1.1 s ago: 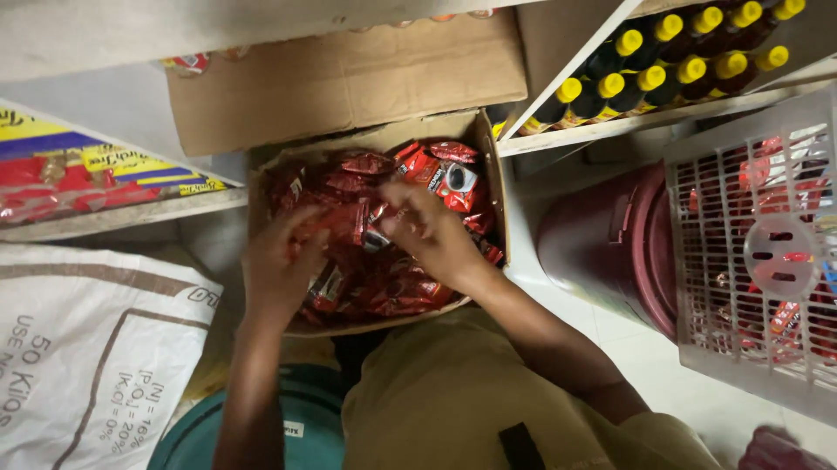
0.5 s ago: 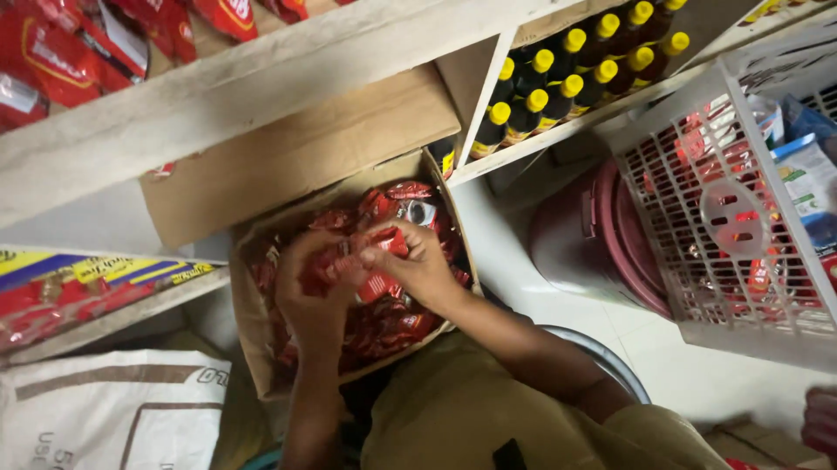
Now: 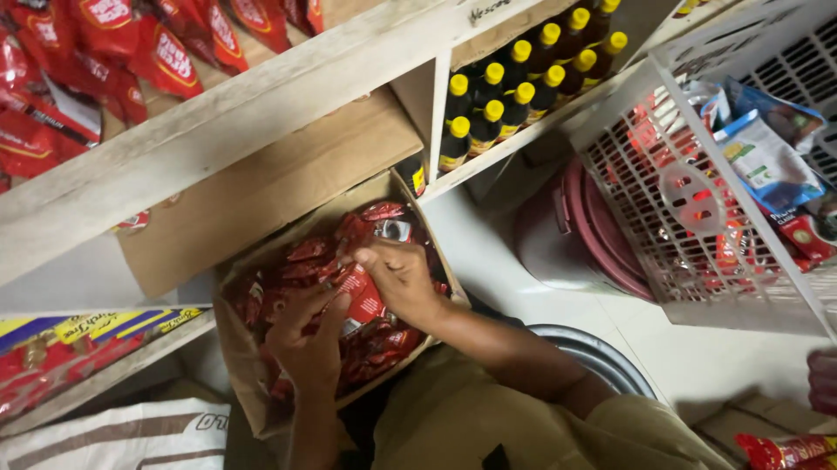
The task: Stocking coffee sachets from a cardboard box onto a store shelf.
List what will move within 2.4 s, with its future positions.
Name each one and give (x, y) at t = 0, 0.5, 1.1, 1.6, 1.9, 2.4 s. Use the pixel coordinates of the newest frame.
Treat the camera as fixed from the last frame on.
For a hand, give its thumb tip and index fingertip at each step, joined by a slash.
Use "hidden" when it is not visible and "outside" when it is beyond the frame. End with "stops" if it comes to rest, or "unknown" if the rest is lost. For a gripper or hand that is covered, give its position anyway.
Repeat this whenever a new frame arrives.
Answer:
red coffee sachet: (356, 296) (348, 284) (341, 285) (336, 293) (334, 280) (336, 291)
left hand: (342, 298)/(331, 287) (336, 301)/(324, 282) (325, 314)/(341, 324) (312, 319)/(288, 298) (309, 330)/(305, 316) (339, 293)/(324, 258)
right hand: (359, 251)/(349, 259) (371, 234)/(387, 258) (361, 235)/(379, 251) (355, 240)/(375, 261) (352, 226)/(382, 248) (332, 234)/(350, 255)

